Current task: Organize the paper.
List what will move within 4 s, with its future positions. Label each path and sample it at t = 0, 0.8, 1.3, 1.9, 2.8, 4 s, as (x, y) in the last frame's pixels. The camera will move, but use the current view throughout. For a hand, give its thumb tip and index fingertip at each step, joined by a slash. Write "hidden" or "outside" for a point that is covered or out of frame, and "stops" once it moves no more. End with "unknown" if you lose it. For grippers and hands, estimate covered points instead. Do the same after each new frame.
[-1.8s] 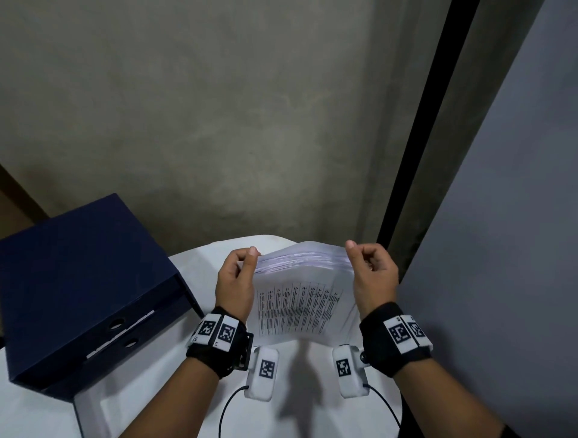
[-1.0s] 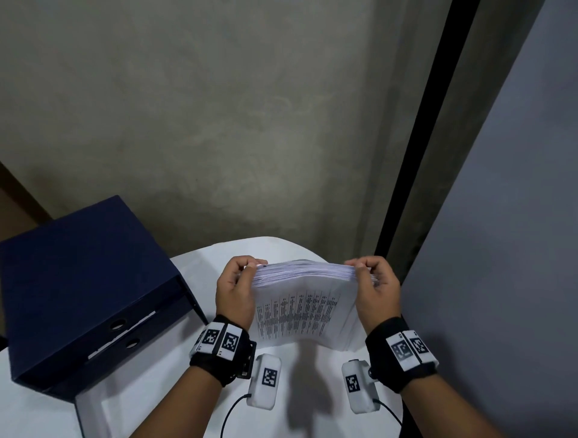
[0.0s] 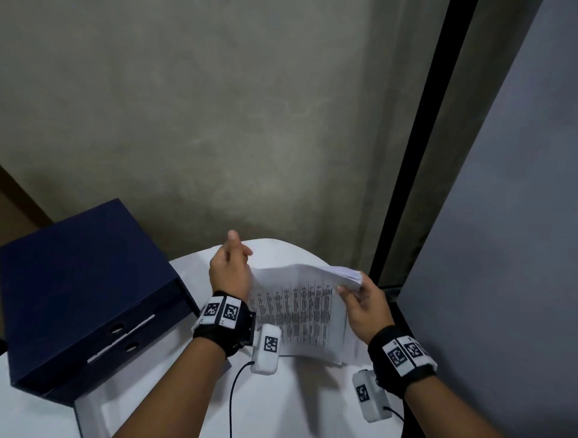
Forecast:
stack of printed white paper: (303, 312) (295, 303) (296, 308) (312, 316) (323, 317) (327, 324)
left hand: (231, 229)/(250, 252) (274, 309)/(260, 305) (269, 315)/(254, 311) (294, 292)/(291, 284) (266, 315)/(264, 311) (271, 299)/(269, 303)
right hand: (337, 287)/(335, 275) (334, 312)/(341, 284) (335, 310)/(342, 284) (344, 285)/(326, 270) (376, 327)/(379, 319) (384, 309)/(390, 309)

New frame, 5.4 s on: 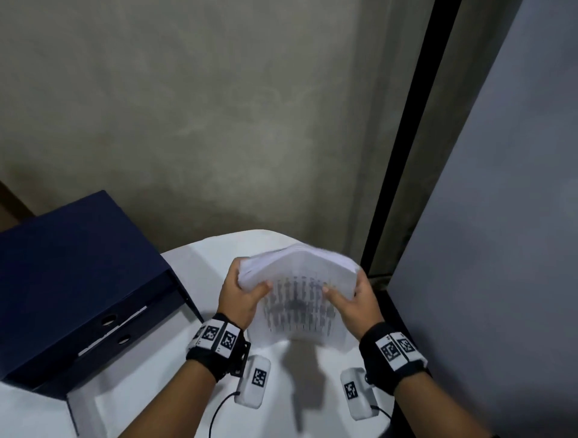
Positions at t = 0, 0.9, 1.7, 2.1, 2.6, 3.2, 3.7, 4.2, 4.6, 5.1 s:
stack of printed white paper: (299, 295) (292, 294) (293, 293) (293, 279) (289, 291) (290, 289) (294, 292) (294, 291) (294, 287) (294, 278)
left hand: (272, 283)/(257, 262) (248, 250)/(248, 250) (260, 275)/(248, 251) (252, 266)/(247, 250) (243, 289)/(243, 263) (251, 290)/(253, 287) (263, 309)/(255, 283) (258, 315)/(256, 288) (249, 317)/(254, 288) (265, 305)/(258, 288)
right hand: (325, 289)/(336, 267) (331, 262)/(340, 252) (327, 281)/(342, 258) (331, 262)/(339, 251) (335, 290)/(336, 260) (327, 285)/(332, 267) (334, 312)/(335, 280) (332, 316)/(333, 282) (330, 312)/(332, 278) (323, 301)/(330, 281)

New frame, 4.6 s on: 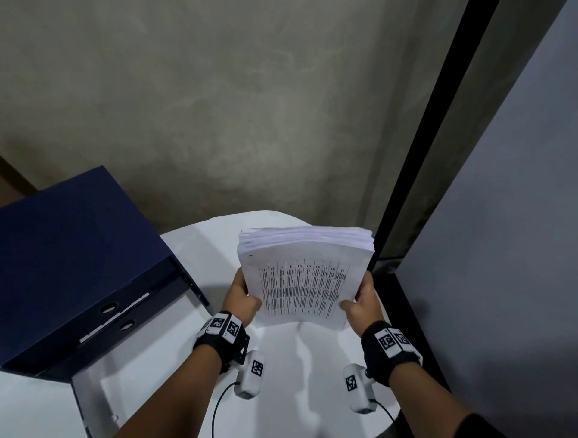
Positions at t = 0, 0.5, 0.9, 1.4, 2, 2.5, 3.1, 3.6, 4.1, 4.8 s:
stack of printed white paper: (304, 277) (304, 268) (305, 269) (301, 276) (304, 288) (321, 282) (325, 298) (326, 301) (325, 300) (310, 268)
left hand: (256, 307)/(262, 277) (273, 295)/(265, 276) (273, 271)/(265, 245) (265, 274)/(257, 251) (287, 249)/(302, 232) (257, 262)/(255, 243) (268, 298)/(263, 289) (264, 274)/(263, 275) (270, 275)/(264, 272) (271, 242)/(255, 208)
right hand: (342, 305)/(346, 270) (335, 293)/(343, 272) (344, 266)/(350, 241) (336, 269)/(348, 247) (322, 252)/(320, 230) (384, 274)/(377, 258) (376, 305)/(382, 294) (387, 286)/(388, 287) (388, 286)/(390, 288) (338, 249)/(338, 241)

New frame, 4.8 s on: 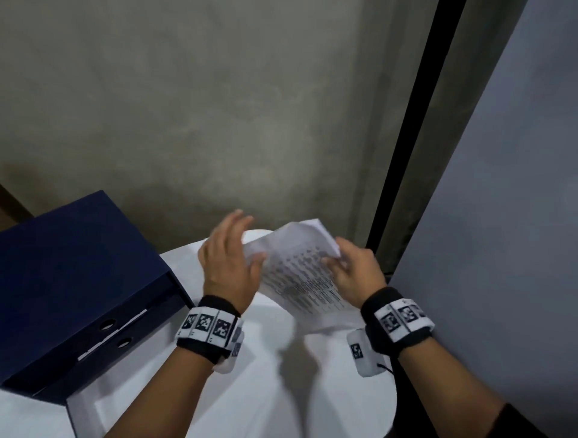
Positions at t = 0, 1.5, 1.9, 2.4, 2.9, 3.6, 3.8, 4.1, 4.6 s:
stack of printed white paper: (300, 275) (296, 294) (298, 293) (297, 288) (300, 294) (303, 296) (302, 299) (306, 275) (295, 265)
left hand: (264, 253)/(249, 221) (255, 251)/(254, 252) (268, 287)/(255, 264) (269, 291)/(259, 272) (273, 314)/(268, 303) (270, 313)/(267, 306) (272, 310)/(268, 303) (271, 323)/(268, 323) (268, 314)/(264, 312)
right hand: (326, 258)/(325, 251) (337, 248)/(338, 253) (330, 291)/(339, 270) (326, 291)/(331, 273) (322, 311)/(328, 295) (330, 307)/(337, 290) (335, 296)/(338, 282) (337, 272)/(341, 251) (324, 310)/(327, 281)

